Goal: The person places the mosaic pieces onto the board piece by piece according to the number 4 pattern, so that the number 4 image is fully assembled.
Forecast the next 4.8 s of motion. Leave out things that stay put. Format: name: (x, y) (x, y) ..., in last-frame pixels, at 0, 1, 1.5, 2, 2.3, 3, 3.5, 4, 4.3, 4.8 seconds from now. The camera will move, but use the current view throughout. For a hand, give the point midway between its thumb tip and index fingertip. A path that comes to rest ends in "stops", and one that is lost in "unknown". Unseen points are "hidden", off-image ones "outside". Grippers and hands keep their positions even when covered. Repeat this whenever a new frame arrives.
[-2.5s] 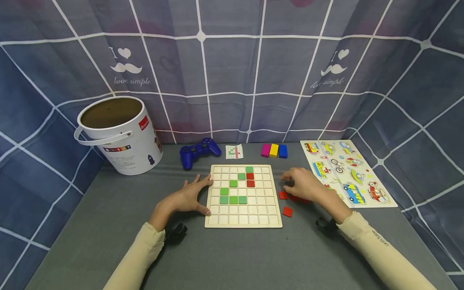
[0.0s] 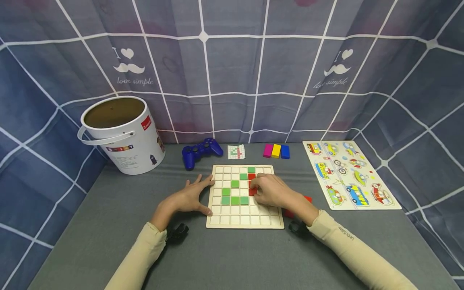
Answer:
red square mosaic tile: (307, 199) (307, 198) (307, 200) (295, 193) (283, 193) (263, 198) (254, 200) stops
right hand: (254, 194) (301, 197) (304, 202) (293, 196) (280, 196) (262, 202) (253, 203) (266, 198) (289, 198) (293, 199)

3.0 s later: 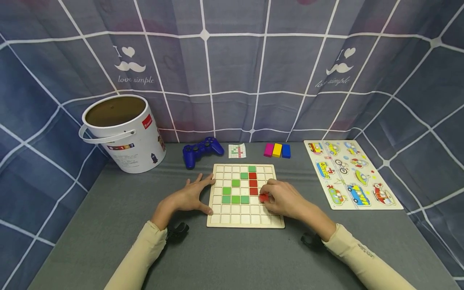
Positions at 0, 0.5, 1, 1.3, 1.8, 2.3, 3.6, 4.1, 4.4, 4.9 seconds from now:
red square mosaic tile: (264, 197) (254, 199) stops
red square mosaic tile: (297, 197) (297, 197) (297, 197) (297, 197) (298, 196) (289, 194) (255, 209) stops
right hand: (263, 201) (253, 202) (266, 198) (290, 197) (294, 199) (286, 198) (252, 211) (272, 203) (285, 199) (284, 197)

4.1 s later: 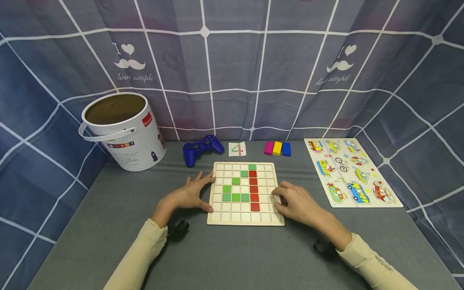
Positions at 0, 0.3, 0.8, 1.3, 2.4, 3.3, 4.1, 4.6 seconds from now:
red square mosaic tile: (286, 193) (286, 193) (284, 192) (276, 198) (256, 217) stops
red square mosaic tile: (291, 210) (291, 210) (291, 210) (291, 210) (291, 210) (290, 210) (286, 199) (265, 197)
right hand: (272, 202) (285, 197) (284, 195) (276, 202) (255, 220) (286, 218) (286, 203) (266, 200)

